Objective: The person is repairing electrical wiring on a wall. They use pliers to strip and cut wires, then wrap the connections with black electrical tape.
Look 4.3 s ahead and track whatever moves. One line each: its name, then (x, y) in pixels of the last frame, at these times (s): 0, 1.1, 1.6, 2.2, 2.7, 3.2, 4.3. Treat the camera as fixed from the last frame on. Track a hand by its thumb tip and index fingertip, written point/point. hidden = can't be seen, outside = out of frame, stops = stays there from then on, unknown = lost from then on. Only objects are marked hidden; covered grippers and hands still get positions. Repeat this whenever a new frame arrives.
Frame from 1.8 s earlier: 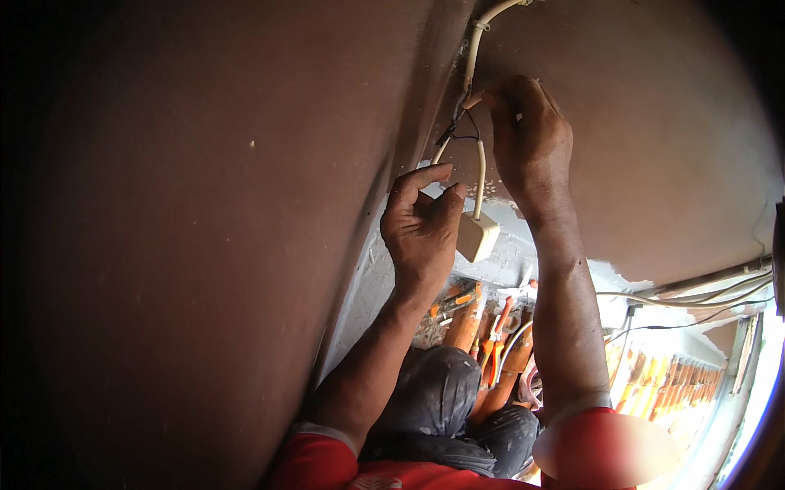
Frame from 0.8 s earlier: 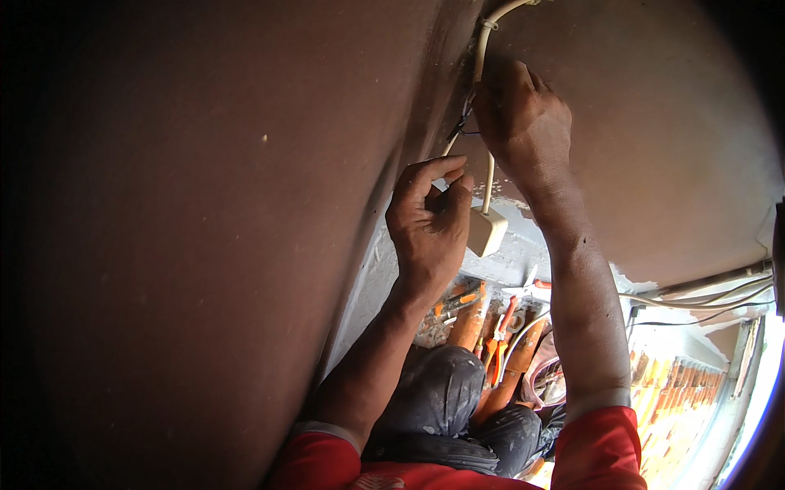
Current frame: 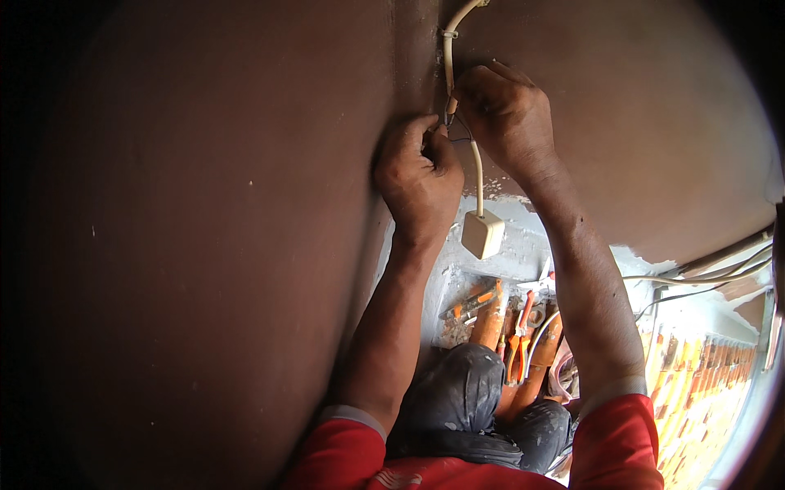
small white box with short cable: (482, 234) (482, 234) (482, 234) (482, 234) (493, 220) (485, 228) (485, 228)
left hand: (438, 134)/(439, 125) (441, 76)/(431, 75) (420, 82)/(420, 78) (424, 87)/(425, 81) (420, 87)/(428, 82) (428, 89)/(418, 86) (380, 26)/(353, 18)
right hand: (465, 96)/(467, 93) (519, 378)/(526, 379) (521, 384)/(524, 376) (526, 382)/(527, 375) (527, 381)/(527, 374) (527, 381)/(529, 374) (510, 379)/(517, 381)

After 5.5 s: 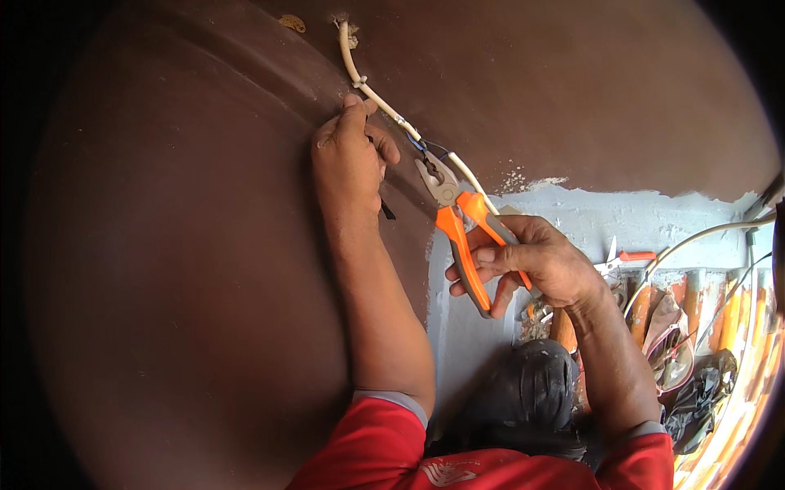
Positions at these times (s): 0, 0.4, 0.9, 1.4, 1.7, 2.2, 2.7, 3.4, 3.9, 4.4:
orange and grey pliers: (465, 224) (451, 189) (450, 186) (472, 166) (446, 175) (415, 195) (422, 194) (448, 182) (476, 161) (482, 148)
left hand: (355, 94)/(379, 104) (353, 94)/(378, 104) (357, 92)/(380, 108) (360, 95)/(381, 106) (355, 98)/(389, 143) (357, 103)/(385, 148) (357, 102)/(388, 147) (361, 100)/(392, 143) (367, 101)/(389, 108) (368, 102)/(392, 108)
right hand: (482, 250)/(463, 244) (463, 201)/(445, 207) (461, 186)/(448, 208) (491, 148)/(472, 187) (455, 158)/(428, 192) (411, 193)/(403, 210) (422, 193)/(409, 207) (450, 180)/(443, 194) (481, 149)/(484, 172) (482, 135)/(492, 158)

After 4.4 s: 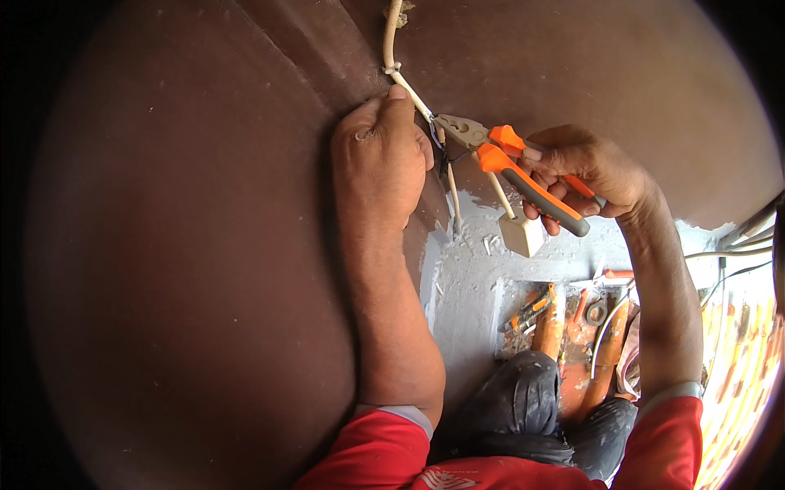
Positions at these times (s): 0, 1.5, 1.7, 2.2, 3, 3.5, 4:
orange and grey pliers: (507, 158) (492, 189) (494, 181) (448, 200) (432, 189) (471, 198) (565, 287)
left hand: (407, 85)/(418, 99) (409, 109)/(406, 107) (405, 117)/(393, 112) (398, 204)/(401, 181) (402, 196)/(400, 178) (397, 196)/(409, 184) (376, 232)/(450, 218)
right hand: (522, 147)/(516, 170) (526, 179)/(496, 200) (520, 174)/(495, 195) (461, 202)/(465, 210) (437, 199)/(429, 207) (499, 202)/(467, 204) (569, 312)/(575, 300)

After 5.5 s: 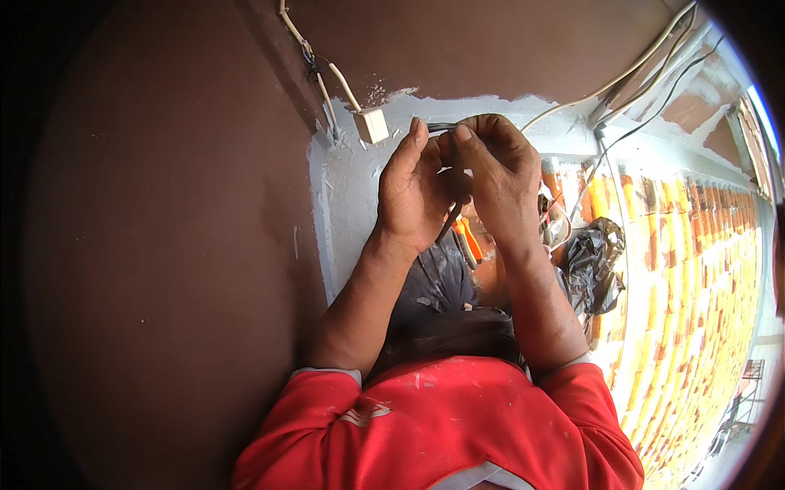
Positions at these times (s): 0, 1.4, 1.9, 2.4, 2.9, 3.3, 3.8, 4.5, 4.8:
strip of black electrical tape: (457, 178) (451, 134) (412, 146) (374, 131) (356, 50) (320, 57) (330, 67) stops
left hand: (412, 122)/(471, 133) (430, 109)/(432, 113) (396, 115)/(409, 117) (316, 103)/(341, 104) (311, 74)/(312, 65) (308, 74)/(316, 65) (302, 77)/(307, 66) (310, 75)/(321, 64) (301, 76)/(308, 64)
right hand: (460, 132)/(456, 137) (466, 154)/(459, 161) (443, 102)/(407, 132) (381, 116)/(380, 129) (364, 45)/(363, 48) (326, 50)/(324, 53) (324, 48)/(316, 58) stops

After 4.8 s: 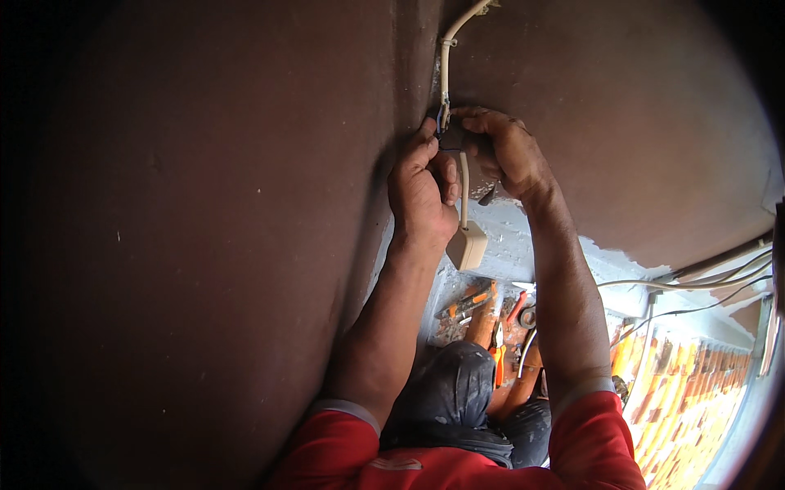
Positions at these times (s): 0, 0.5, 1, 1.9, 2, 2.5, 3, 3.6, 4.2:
strip of black electrical tape: (464, 138) (456, 133) (453, 124) (402, 165) (403, 165) (428, 164) (435, 150) (440, 131) (433, 136)
left hand: (427, 137)/(437, 119) (440, 126)/(440, 117) (441, 121)/(443, 115) (426, 125)/(435, 129) (426, 125)/(433, 129) (425, 191)/(418, 160) (424, 157)/(434, 137) (426, 150)/(434, 128) (397, 174)/(403, 135)
right hand: (473, 119)/(451, 115) (470, 126)/(458, 118) (466, 126)/(463, 124) (451, 121)/(458, 119) (452, 123)/(459, 119) (449, 116)/(458, 114) (448, 115)/(457, 112) (468, 133)/(461, 124) (420, 163)/(426, 164)

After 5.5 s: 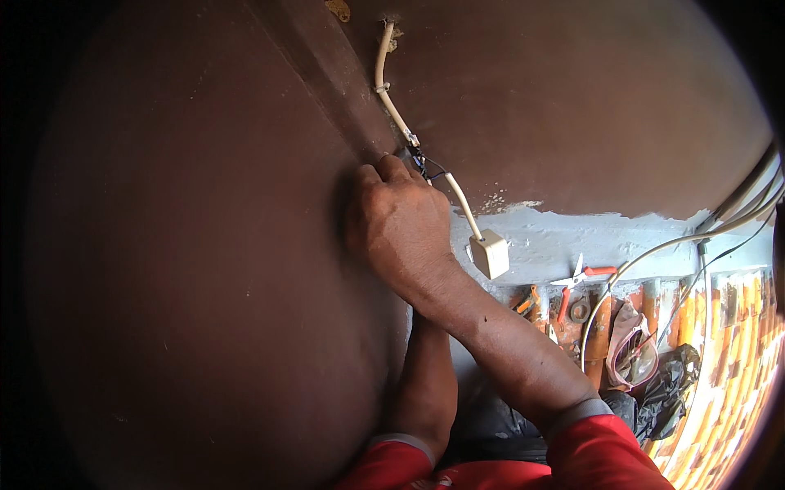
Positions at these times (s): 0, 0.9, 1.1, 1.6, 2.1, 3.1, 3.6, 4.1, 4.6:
strip of black electrical tape: (406, 158) (391, 155) (393, 155) (387, 158) (389, 157) (390, 160) (391, 194) (423, 156) (439, 156)
small white box with short cable: (489, 254) (487, 263) (487, 265) (464, 278) (486, 263) (485, 265) (490, 262) (465, 289) (466, 282)
left hand: (430, 207)/(418, 185) (430, 172)/(413, 147) (430, 172)/(407, 151) (446, 186)/(400, 154) (437, 184)/(402, 152) (430, 188)/(406, 156) (463, 211)/(434, 202) (449, 221)/(443, 223) (454, 214)/(455, 225)
right hand: (366, 205)/(370, 188) (451, 171)/(456, 162) (462, 193)/(466, 194) (457, 203)/(449, 198) (436, 154)/(424, 141) (432, 149)/(429, 145) (432, 153)/(437, 148) (440, 160)/(435, 151) (450, 160)/(459, 156)

